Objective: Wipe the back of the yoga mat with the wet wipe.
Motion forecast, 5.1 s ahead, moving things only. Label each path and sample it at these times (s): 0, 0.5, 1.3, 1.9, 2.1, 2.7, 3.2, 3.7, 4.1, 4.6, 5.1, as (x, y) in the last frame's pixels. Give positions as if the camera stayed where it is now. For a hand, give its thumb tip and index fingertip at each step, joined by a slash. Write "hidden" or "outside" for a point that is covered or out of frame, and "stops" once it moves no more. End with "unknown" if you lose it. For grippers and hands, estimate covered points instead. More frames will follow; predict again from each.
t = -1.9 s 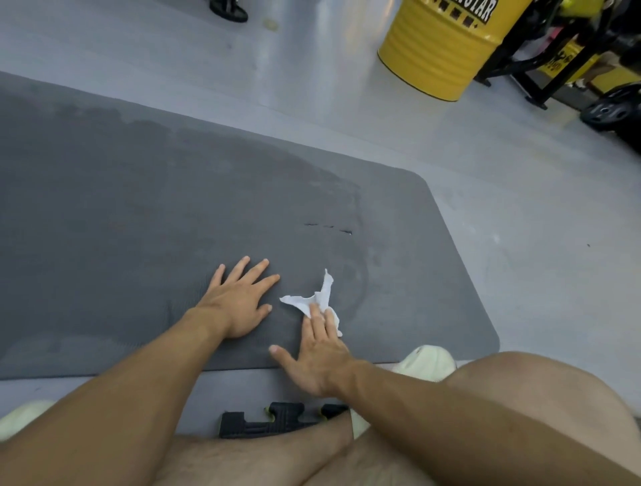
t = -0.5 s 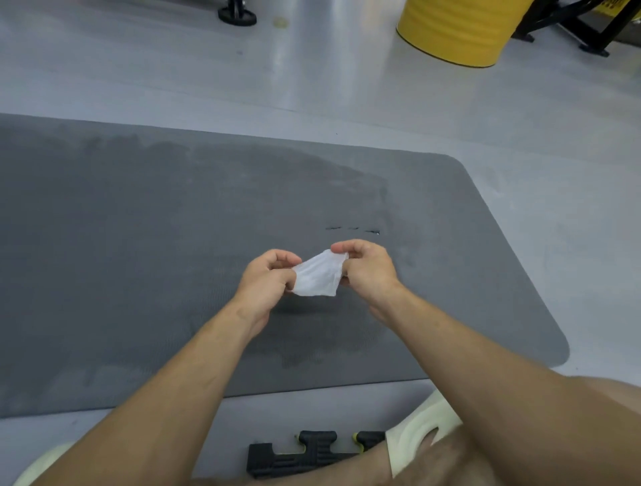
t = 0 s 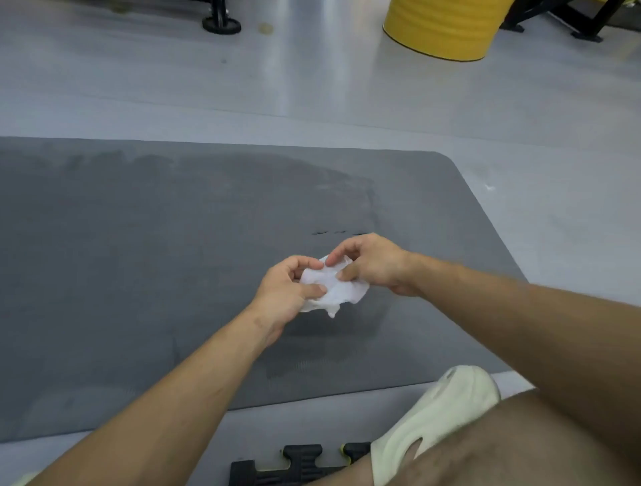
white wet wipe: (334, 288) (410, 297) (397, 261) (426, 301) (407, 280) (416, 274) (424, 261) (404, 259) (465, 245) (443, 239) (490, 252)
left hand: (322, 292)/(323, 272) (397, 281)/(395, 287) (374, 279)/(368, 251) stops
right hand: (342, 278)/(328, 267) (433, 286)/(418, 282) (410, 255)/(413, 235) (416, 335)/(411, 299) (414, 296)/(416, 269) (406, 310)/(399, 271) (427, 290)/(417, 258) (402, 296)/(400, 254) (455, 266)/(460, 238) (430, 265)/(438, 240) (473, 268)/(486, 248)

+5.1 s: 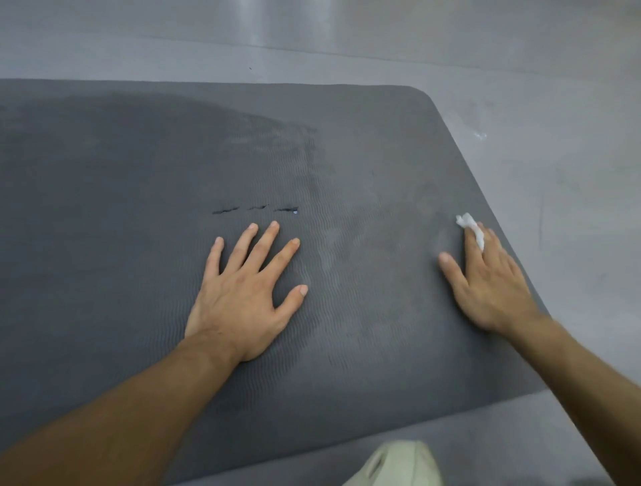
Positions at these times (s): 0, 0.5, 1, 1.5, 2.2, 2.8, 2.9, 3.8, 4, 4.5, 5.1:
white wet wipe: (472, 228) (364, 242) (463, 211) (321, 211) (398, 144) (396, 140) (440, 146) (393, 178) (436, 153) (309, 177) (441, 216)
right hand: (446, 254)/(466, 222) (359, 285)/(362, 235) (437, 236)/(455, 206) (318, 249)/(318, 205) (369, 159)/(396, 142) (376, 156)/(387, 141) (414, 159)/(434, 145) (384, 209)/(390, 176) (412, 171)/(430, 153) (305, 211)/(309, 173) (422, 248)/(438, 212)

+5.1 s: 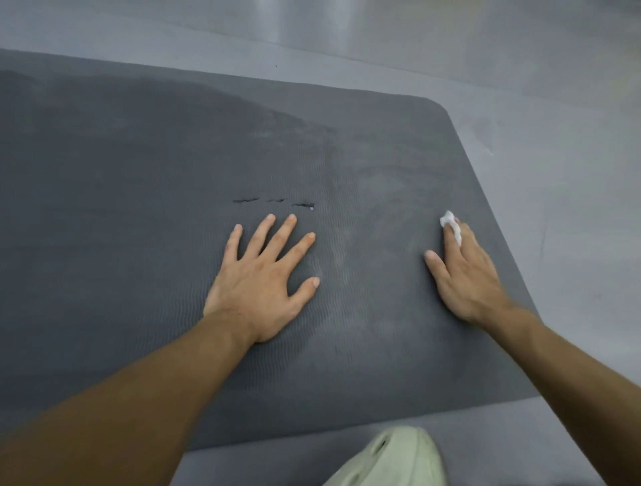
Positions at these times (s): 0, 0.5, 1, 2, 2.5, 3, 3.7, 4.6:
white wet wipe: (451, 224) (363, 307) (363, 342) (350, 370) (378, 329) (320, 345) (491, 308) (514, 305)
left hand: (315, 274)/(310, 227) (316, 273)/(310, 227) (315, 273)/(310, 228) (315, 273)/(310, 228) (315, 273)/(310, 229) (315, 274)/(310, 230) (320, 281)/(318, 241) (331, 285)/(325, 244)
right hand: (430, 252)/(447, 220) (370, 356)/(356, 299) (383, 391)/(360, 334) (383, 411)/(352, 358) (392, 374)/(374, 318) (341, 386)/(317, 334) (487, 350)/(485, 299) (503, 341)/(510, 297)

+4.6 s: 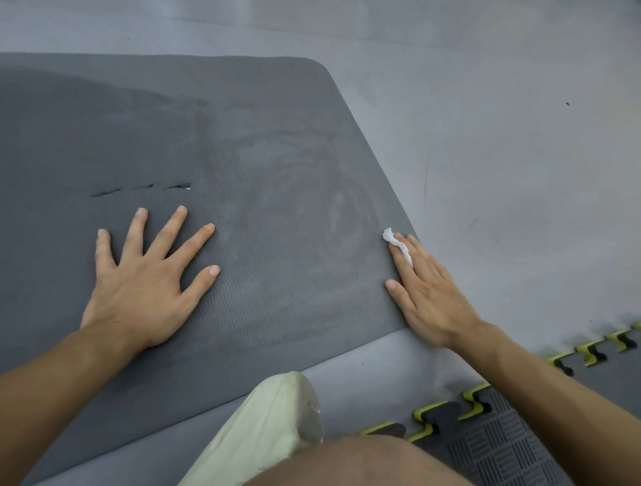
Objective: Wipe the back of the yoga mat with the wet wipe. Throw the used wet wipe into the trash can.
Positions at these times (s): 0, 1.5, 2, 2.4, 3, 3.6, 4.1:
white wet wipe: (397, 243) (173, 124) outside outside hidden hidden hidden
left hand: (211, 263)/(205, 225) (180, 273)/(174, 220) outside outside unknown
right hand: (392, 278)/(394, 237) (156, 151)/(173, 120) outside outside unknown

